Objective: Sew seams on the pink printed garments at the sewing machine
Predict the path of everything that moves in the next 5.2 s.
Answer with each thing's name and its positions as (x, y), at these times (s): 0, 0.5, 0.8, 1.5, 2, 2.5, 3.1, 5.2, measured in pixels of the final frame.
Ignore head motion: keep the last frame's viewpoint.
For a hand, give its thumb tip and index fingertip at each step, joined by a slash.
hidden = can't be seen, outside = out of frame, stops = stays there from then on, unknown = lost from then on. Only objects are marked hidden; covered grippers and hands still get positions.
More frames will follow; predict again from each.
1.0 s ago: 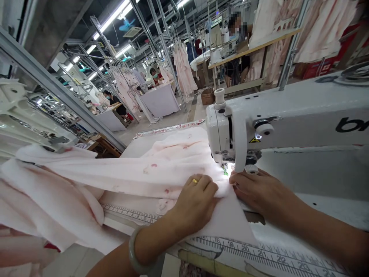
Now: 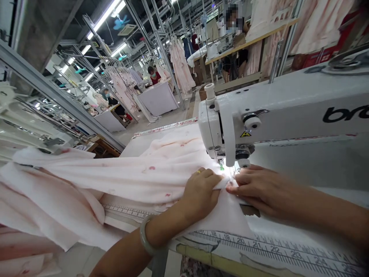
left hand: (215, 186)/(222, 185) (218, 189)/(225, 185) (219, 193)/(225, 189) (218, 177)/(220, 176) (210, 185)/(212, 192) (209, 209)/(217, 208) (220, 208)/(223, 205) (227, 191)/(227, 185)
right hand: (233, 193)/(228, 199) (235, 195)/(246, 208) (233, 188)/(223, 186) (235, 186)/(225, 185) (236, 222)/(224, 222) (241, 232)/(235, 231) (239, 208)/(245, 217) (238, 178)/(230, 178)

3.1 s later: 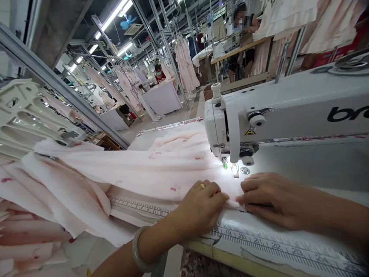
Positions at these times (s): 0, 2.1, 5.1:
long pink printed garment: (163, 168) (163, 166) (164, 160)
left hand: (222, 205)/(226, 202) (229, 189)/(230, 183) (220, 178)/(228, 176)
right hand: (242, 205)/(247, 214) (241, 176)/(233, 177) (242, 182)/(230, 185)

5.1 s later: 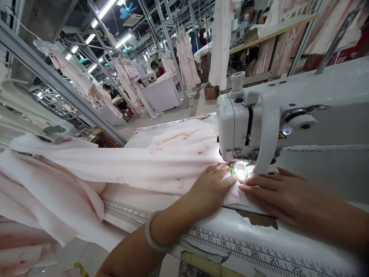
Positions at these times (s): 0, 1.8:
left hand: (227, 183)/(235, 181) (240, 203)/(233, 205)
right hand: (255, 191)/(239, 192) (251, 207)/(252, 214)

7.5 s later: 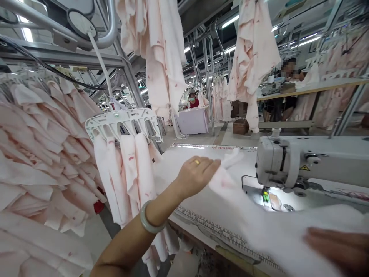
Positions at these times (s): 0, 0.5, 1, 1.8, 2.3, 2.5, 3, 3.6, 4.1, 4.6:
small pink ruffled garment panel: (274, 227) (231, 236) (219, 232) (238, 257) (226, 243) (224, 241) (224, 241) (225, 240) (224, 237) (222, 237)
left hand: (208, 169)/(219, 166) (224, 182)/(234, 186) (245, 212)/(256, 211) (249, 223)/(262, 219) (254, 210)/(268, 209) (254, 210)/(269, 209) (253, 211)/(267, 215) (256, 205)/(267, 210) (257, 210)/(267, 213) (254, 203)/(265, 206)

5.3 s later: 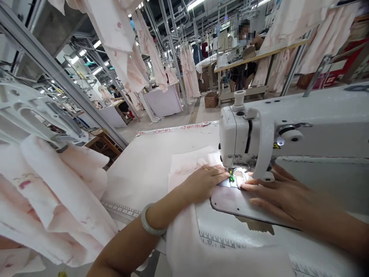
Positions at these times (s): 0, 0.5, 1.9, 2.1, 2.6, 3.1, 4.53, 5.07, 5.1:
small pink ruffled garment panel: (187, 242) (193, 223) (196, 228) (194, 215) (194, 210) (193, 205) (192, 191) (190, 186) (189, 186)
left hand: (216, 181)/(229, 178) (193, 158)/(200, 154) (228, 206)/(237, 198) (226, 201)/(234, 195) (224, 194)/(233, 190) (223, 192)/(232, 186) (223, 189)/(231, 188) (217, 181)/(228, 177) (217, 180)/(228, 177)
right hand: (250, 200)/(238, 190) (237, 221)/(224, 209) (242, 205)/(233, 197) (242, 204)/(228, 191) (243, 199)/(230, 191) (243, 197)/(233, 193) (246, 203)/(229, 186) (246, 197)/(235, 184) (247, 196)/(236, 184)

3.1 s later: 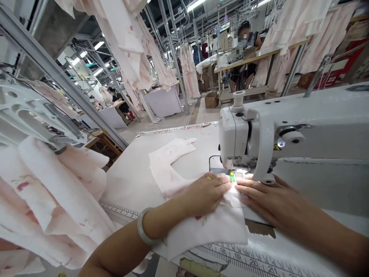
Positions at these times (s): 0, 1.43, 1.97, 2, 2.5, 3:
small pink ruffled garment panel: (193, 206) (191, 192) (189, 187) (189, 187) (191, 188) (186, 211)
left hand: (223, 193)/(232, 187) (224, 190)/(231, 190) (217, 182)/(228, 178) (217, 182)/(228, 178) (214, 174)/(216, 165) (171, 243)/(164, 245)
right hand: (244, 199)/(234, 194) (247, 205)/(229, 187) (247, 198)/(235, 185) (247, 198)/(236, 185) (251, 193)/(242, 187) (232, 249)/(213, 214)

